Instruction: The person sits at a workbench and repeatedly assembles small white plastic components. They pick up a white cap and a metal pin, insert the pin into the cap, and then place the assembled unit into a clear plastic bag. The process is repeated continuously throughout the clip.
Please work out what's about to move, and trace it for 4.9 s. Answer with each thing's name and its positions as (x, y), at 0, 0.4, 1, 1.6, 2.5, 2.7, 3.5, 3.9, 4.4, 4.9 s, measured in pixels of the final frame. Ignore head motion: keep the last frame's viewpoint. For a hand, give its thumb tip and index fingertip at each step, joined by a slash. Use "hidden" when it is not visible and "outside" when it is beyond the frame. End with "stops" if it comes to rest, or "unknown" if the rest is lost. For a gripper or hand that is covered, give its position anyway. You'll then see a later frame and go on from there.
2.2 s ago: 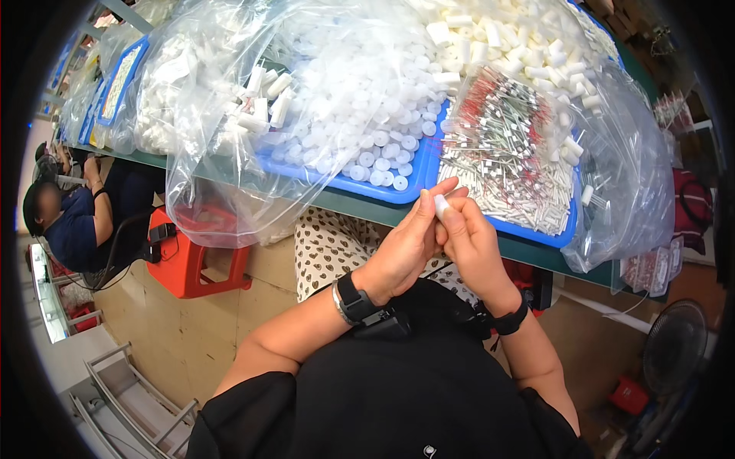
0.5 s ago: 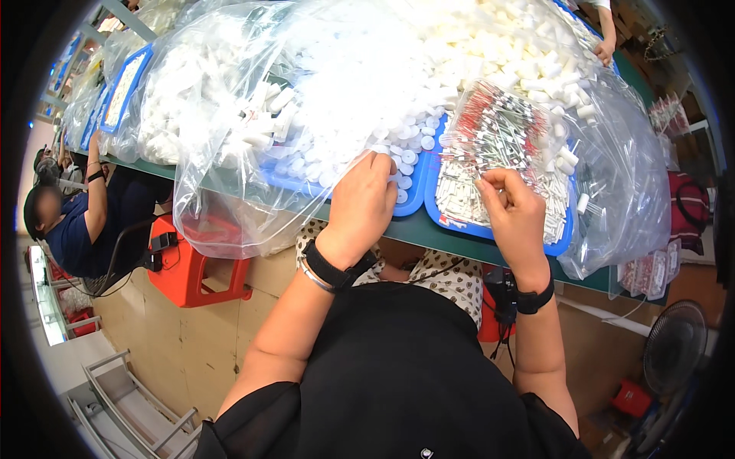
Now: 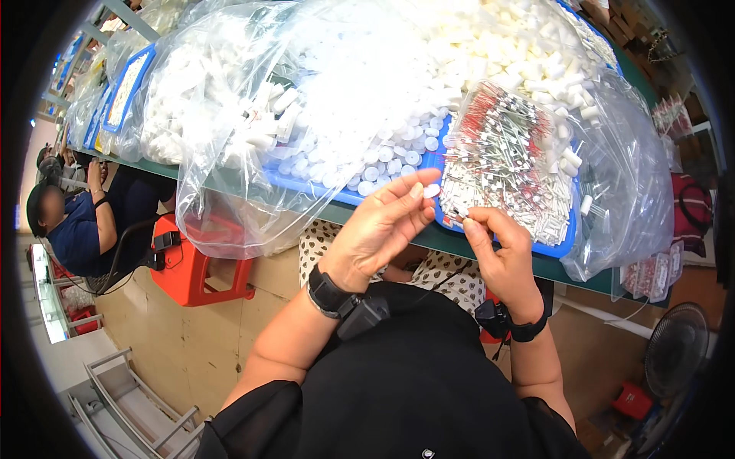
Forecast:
translucent round cap: (432, 190) (433, 199) (434, 201) (441, 204) (450, 212) (450, 212) (420, 195) (418, 189) (420, 185) (458, 211)
metal pin with white head and red wire: (462, 216) (454, 225) (458, 224) (460, 224) (457, 222) (456, 218) (437, 210) (438, 202) (439, 194) (463, 220)
left hand: (418, 186)/(432, 177) (416, 195)/(433, 188) (420, 196)/(434, 188) (431, 201)/(443, 193) (439, 209)/(452, 204) (439, 211)/(455, 209) (408, 190)/(421, 188) (405, 186)/(419, 181) (409, 183)/(421, 174) (452, 214)/(462, 200)
right hand: (467, 225)/(468, 221) (469, 231)/(467, 235) (477, 228)/(478, 230) (477, 232)/(482, 233) (464, 226)/(465, 228) (461, 224)/(456, 233) (469, 198)/(465, 192) (463, 204)/(463, 199) (469, 216)/(475, 210) (471, 225)/(460, 230)

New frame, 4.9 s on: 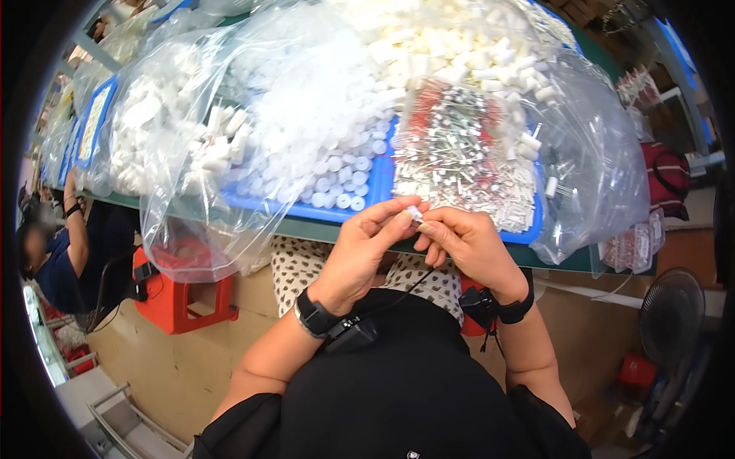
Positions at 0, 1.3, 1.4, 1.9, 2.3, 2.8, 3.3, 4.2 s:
translucent round cap: (412, 211) (417, 231) (415, 231) (416, 239) (407, 241) (395, 235) (382, 229) (399, 235)
metal pin with white head and red wire: (419, 219) (425, 256) (424, 256) (440, 277) (442, 270) (431, 240) hidden hidden
white foam cylinder: hidden (431, 251) (430, 250) (428, 256) (424, 254) (410, 234) (402, 227) (416, 237)
clear plastic tube: hidden hidden hidden hidden hidden (530, 168) (427, 234) (423, 238)
left hand: (406, 215)/(417, 199) (408, 228)/(424, 224) (407, 228)/(423, 225) (425, 246)/(432, 229) (425, 242)/(430, 241) (404, 214)/(418, 225) (405, 221)/(407, 215) (393, 220)/(427, 203)
right hand: (427, 223)/(418, 230) (435, 246)/(429, 244) (433, 247)/(428, 244) (448, 245)/(447, 236) (547, 157)/(554, 153) (529, 189)/(531, 170) (430, 249)/(432, 225) (412, 246)/(417, 226)

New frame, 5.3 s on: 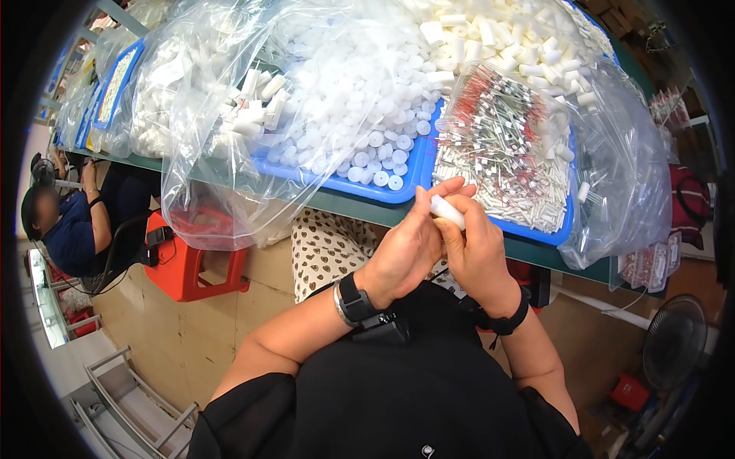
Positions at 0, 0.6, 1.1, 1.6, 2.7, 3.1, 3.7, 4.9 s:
white foam cylinder: (449, 212) (443, 220) (438, 212) (432, 211) hidden hidden hidden hidden
clear plastic tube: (455, 217) (449, 230) (442, 216) (438, 222) hidden hidden hidden hidden
metal pin with white head and red wire: hidden hidden hidden hidden (478, 164) (471, 177) (459, 187) (448, 195)
left hand: (418, 184)/(461, 179) (415, 178)/(457, 179) (419, 183)/(455, 182) (405, 180)/(450, 183) (404, 158)/(400, 156) (403, 167)/(404, 157) (403, 168)/(408, 151) (421, 182)/(432, 173)
right hand: (442, 218)/(451, 201) (460, 202)/(430, 225) (435, 214)/(439, 213) (448, 195)/(417, 211) (479, 170)/(483, 160) (467, 186)/(470, 175) (459, 194)/(465, 194) (463, 206)/(474, 204)

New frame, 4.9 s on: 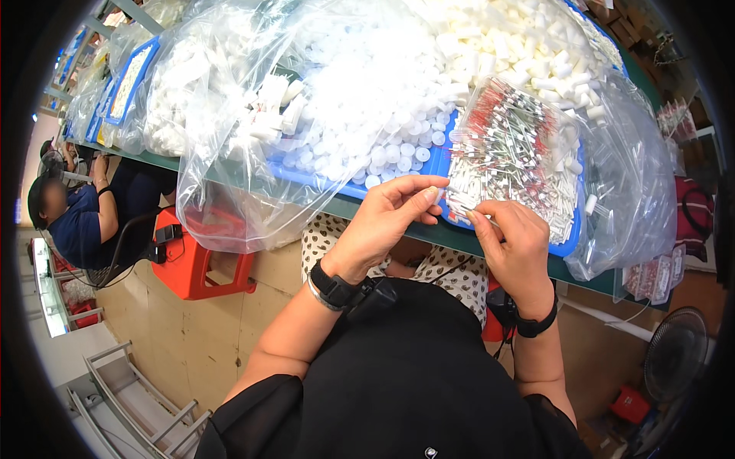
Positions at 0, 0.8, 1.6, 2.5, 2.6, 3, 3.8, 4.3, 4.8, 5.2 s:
translucent round cap: (439, 194) (450, 209) (415, 180) (446, 197) (448, 202) (446, 195) (477, 216) (468, 226) (447, 222) (442, 224)
metal pin with white head and red wire: (459, 205) (456, 213) (435, 194) (458, 208) (454, 209) (462, 212) (486, 243) (486, 261) (480, 255) (481, 245)
white foam cylinder: hidden hidden hidden hidden hidden hidden (498, 222) (472, 241) (463, 235) (462, 235)
left hand: (434, 192)/(444, 184) (440, 207)/(456, 205) (401, 176)/(417, 167) (437, 197)/(448, 182) (442, 203)/(451, 189) (439, 194)/(453, 186) (469, 208)/(487, 209) (463, 218)/(475, 219) (463, 229)/(464, 224) (459, 221)/(474, 227)
right hand: (474, 216)/(484, 214) (458, 217)/(462, 220) (467, 202)/(470, 196) (458, 215)/(453, 216) (456, 218)/(455, 211) (559, 174)/(553, 171) (503, 227)/(499, 206) (482, 239)/(481, 228) (594, 209)/(597, 206) (587, 224)/(595, 223)

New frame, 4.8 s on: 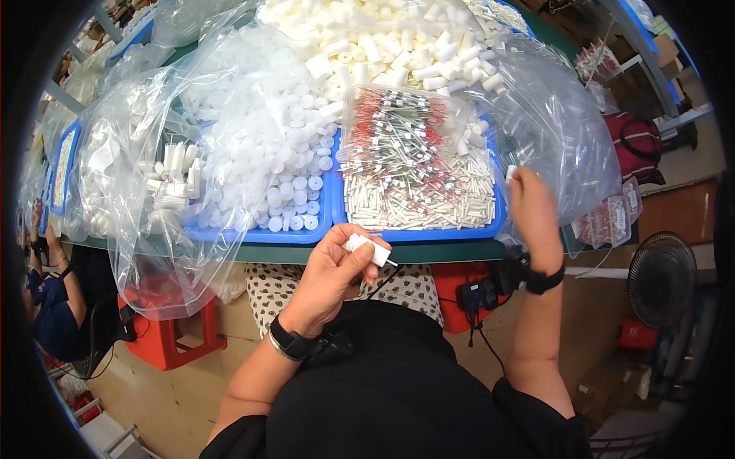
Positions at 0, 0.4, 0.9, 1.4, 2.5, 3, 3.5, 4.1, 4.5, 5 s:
translucent round cap: (350, 242) (345, 245) (344, 243) (357, 262) (345, 248) (349, 271) (346, 272) (342, 273) (325, 252) (303, 224)
metal pin with white head and red wire: (393, 264) (390, 255) (388, 248) hidden hidden hidden hidden hidden hidden hidden
white foam cylinder: (370, 250) (368, 250) (366, 245) (370, 261) (361, 247) (361, 272) (344, 275) (355, 283) (356, 270) (320, 228)
clear plastic tube: hidden (514, 189) (396, 251) (377, 261) (368, 248) (365, 273) (348, 277) (364, 290) (349, 264) (330, 230)
left hand: (367, 245)/(370, 239) (360, 239)/(380, 239) (361, 231)/(375, 237) (393, 267)/(397, 232) (337, 231)/(369, 209) (348, 254)/(372, 228) (320, 261)/(357, 236) (314, 264)/(353, 235) (343, 253)/(376, 243) (283, 209)/(315, 214)
right hand: (515, 179)/(518, 175) (516, 194)/(525, 191) (403, 261)/(404, 240) (382, 268)/(375, 255) (356, 258)/(357, 237) (360, 281)/(358, 264) (342, 282)/(345, 267) (365, 261)/(345, 292) (350, 278)/(356, 265) (353, 242)/(345, 224)

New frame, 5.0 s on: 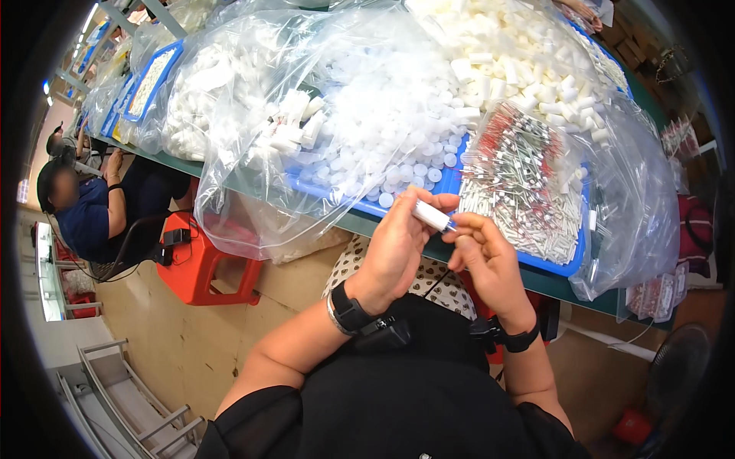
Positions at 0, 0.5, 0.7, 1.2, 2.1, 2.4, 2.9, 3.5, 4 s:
translucent round cap: (418, 208) (352, 135) hidden hidden hidden hidden hidden hidden hidden
white foam cylinder: (432, 216) (373, 134) hidden hidden hidden hidden hidden hidden hidden
clear plastic tube: (441, 221) (382, 135) hidden hidden hidden hidden hidden hidden hidden
metal pin with white head and red wire: hidden hidden hidden hidden (481, 218) (464, 224) (507, 224) (489, 241) (470, 236)
left hand: (402, 186)/(432, 202) (329, 122)/(389, 117) (385, 150)/(410, 147) (412, 190)/(424, 173) (460, 220)/(467, 215) (460, 229)/(471, 222) (454, 222)/(469, 219) (458, 227)/(468, 219) (453, 229)/(465, 225)
right hand: (460, 239)/(454, 220) (469, 234)/(469, 209) (498, 212)/(504, 204) (507, 211)/(514, 213) (502, 219)/(495, 211) (482, 233)/(484, 230) (490, 231)/(498, 218) (475, 239)/(482, 227) (470, 246)/(470, 245)

